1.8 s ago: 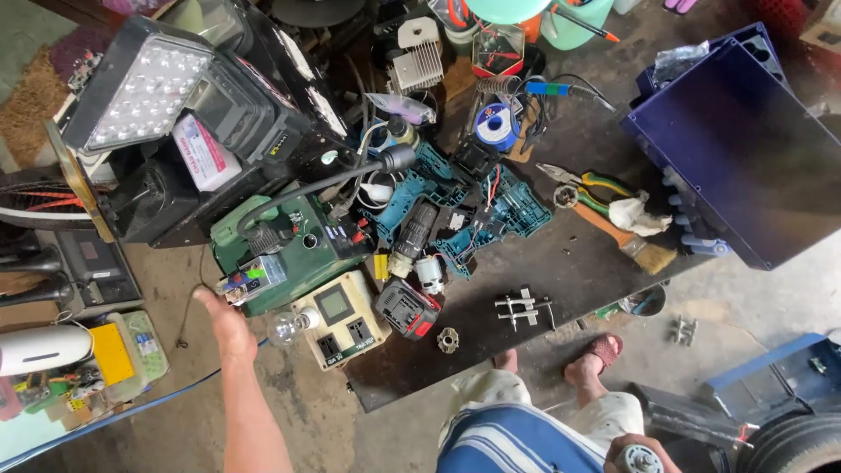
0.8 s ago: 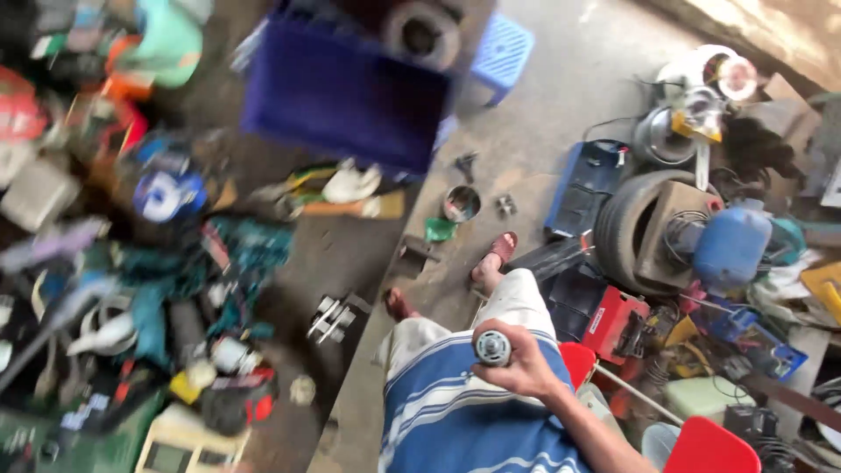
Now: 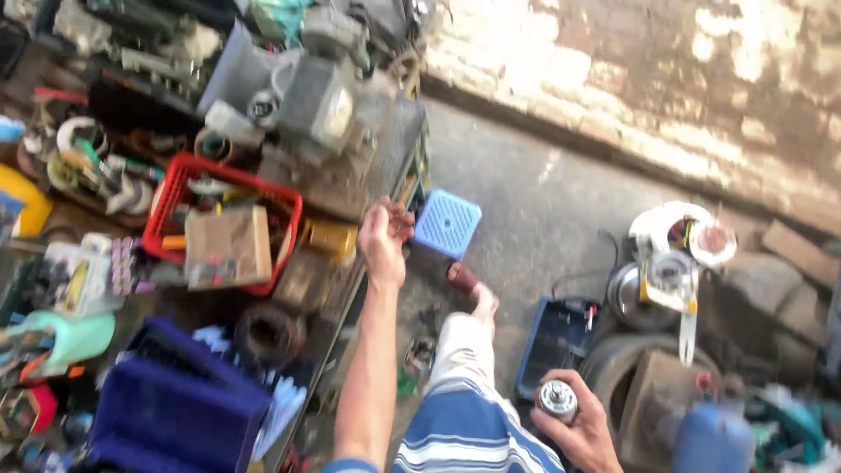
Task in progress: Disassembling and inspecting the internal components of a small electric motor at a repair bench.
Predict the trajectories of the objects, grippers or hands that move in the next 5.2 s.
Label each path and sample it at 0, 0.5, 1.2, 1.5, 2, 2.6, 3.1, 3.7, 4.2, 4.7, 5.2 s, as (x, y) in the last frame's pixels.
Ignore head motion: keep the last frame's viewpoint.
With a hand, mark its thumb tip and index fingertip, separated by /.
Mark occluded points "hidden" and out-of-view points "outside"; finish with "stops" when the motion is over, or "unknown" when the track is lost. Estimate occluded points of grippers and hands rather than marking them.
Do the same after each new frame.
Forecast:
small cylindrical metal motor: (557, 398) (504, 157) (455, 58) (456, 74) (400, 58) (402, 64) hidden hidden hidden hidden hidden
left hand: (381, 210)/(389, 201) (369, 139)/(378, 125) outside outside (392, 43)/(389, 51) (396, 70)/(388, 71) (399, 82)/(390, 81) (396, 82)/(390, 83) (399, 79)/(389, 80) stops
right hand: (532, 409)/(542, 389) (489, 176)/(491, 155) (451, 71)/(444, 64) (455, 85)/(446, 74) (403, 88)/(397, 73) (388, 81)/(389, 59) (389, 81)/(387, 59) (384, 72)/(381, 52) stops

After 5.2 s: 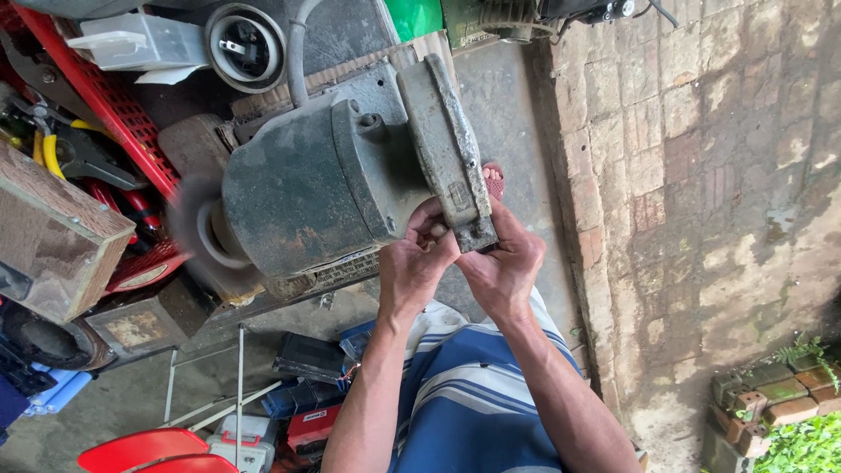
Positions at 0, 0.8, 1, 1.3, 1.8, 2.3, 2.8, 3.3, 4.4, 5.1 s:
left hand: (458, 238)/(448, 206) (455, 237)/(447, 206) (453, 241)/(445, 209) (455, 237)/(447, 207) (453, 239)/(448, 206) (472, 249)/(445, 208) (467, 244)/(443, 207) (480, 257)/(458, 220) (475, 251)/(454, 214) (476, 250)/(455, 213)
right hand: (447, 225)/(473, 192) (448, 225)/(471, 194) (445, 227)/(471, 195) (448, 227)/(473, 197) (445, 227)/(473, 195) (446, 250)/(475, 204) (457, 242)/(464, 194) (470, 245)/(470, 194) stops

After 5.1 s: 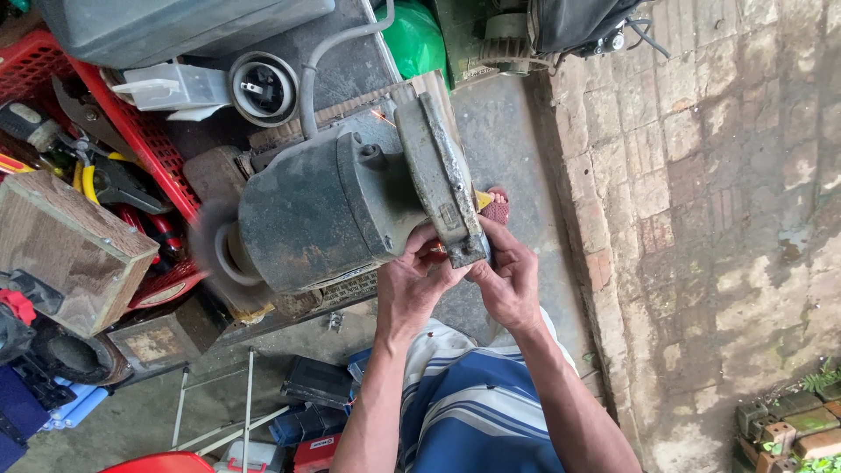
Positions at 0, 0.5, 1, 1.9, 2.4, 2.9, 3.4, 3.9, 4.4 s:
left hand: (474, 267)/(454, 232) (473, 270)/(454, 235) (475, 266)/(455, 232) (475, 264)/(454, 230) (480, 260)/(469, 228) (467, 250)/(459, 234) (481, 260)/(471, 232) (479, 256)/(470, 227) (479, 253)/(470, 227)
right hand: (468, 261)/(469, 213) (470, 260)/(470, 213) (469, 261)/(471, 215) (470, 260)/(472, 213) (451, 274)/(479, 232) (460, 267)/(476, 222) stops

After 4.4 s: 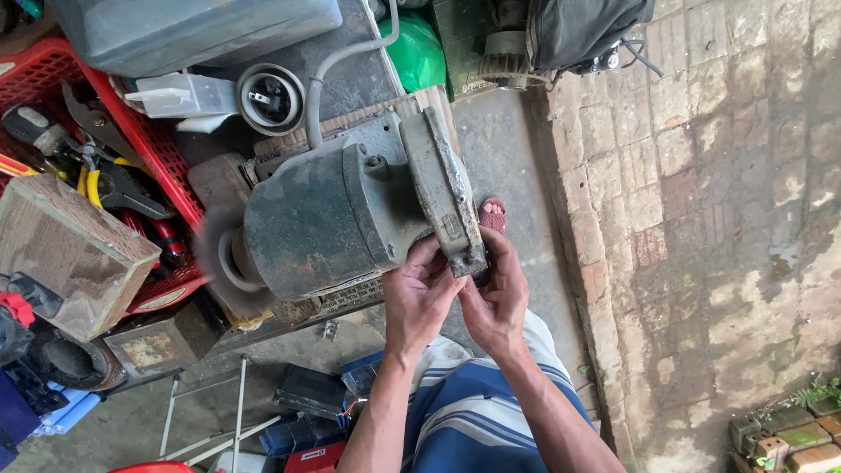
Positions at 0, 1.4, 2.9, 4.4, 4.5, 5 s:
left hand: (477, 263)/(470, 236) (475, 263)/(467, 240) (472, 281)/(460, 249) (476, 264)/(463, 233) stops
right hand: (454, 271)/(478, 229) (454, 270)/(480, 230) (451, 285)/(478, 248) (456, 270)/(480, 226) stops

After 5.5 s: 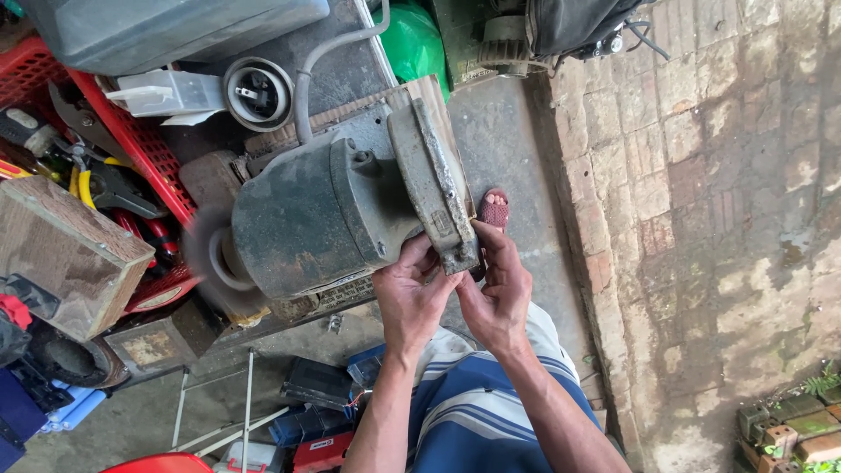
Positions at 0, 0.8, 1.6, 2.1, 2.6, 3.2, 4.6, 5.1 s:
left hand: (471, 258)/(458, 228) (468, 260)/(454, 230) (470, 260)/(456, 229) (447, 258)/(449, 237) (464, 263)/(457, 243) (446, 256)/(449, 242) stops
right hand: (453, 265)/(479, 221) (451, 266)/(478, 222) (452, 264)/(479, 222) (445, 278)/(456, 233) (441, 284)/(457, 229) (447, 272)/(451, 236) (458, 264)/(463, 223) (461, 265)/(465, 220)

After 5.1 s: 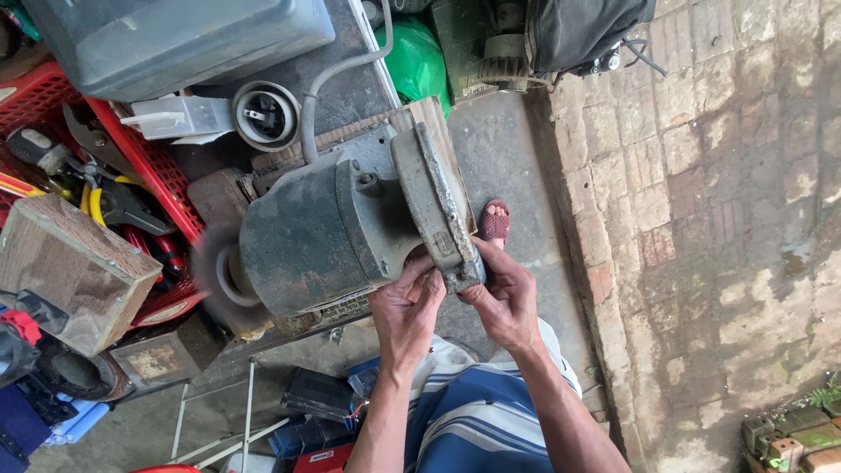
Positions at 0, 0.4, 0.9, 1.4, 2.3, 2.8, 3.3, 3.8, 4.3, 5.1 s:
small cylindrical metal motor: (478, 267) (478, 266) (478, 266) (478, 268) (478, 269) (471, 297) (470, 296) (475, 268) stops
left hand: (442, 270)/(448, 255) (442, 271)/(447, 256) (442, 270)/(449, 256) (442, 272)/(449, 258) (441, 275)/(448, 260) (462, 311)/(462, 296) (466, 305)/(462, 290) (461, 264)/(456, 249) (451, 255)/(451, 248) (453, 252)/(454, 247)
right hand: (461, 281)/(465, 236) (460, 281)/(466, 235) (458, 282)/(464, 238) (461, 279)/(466, 235) (460, 283)/(465, 239) (470, 323)/(463, 273) (467, 324)/(460, 271) (451, 292)/(461, 241) (455, 287)/(471, 236) (452, 286)/(474, 234)

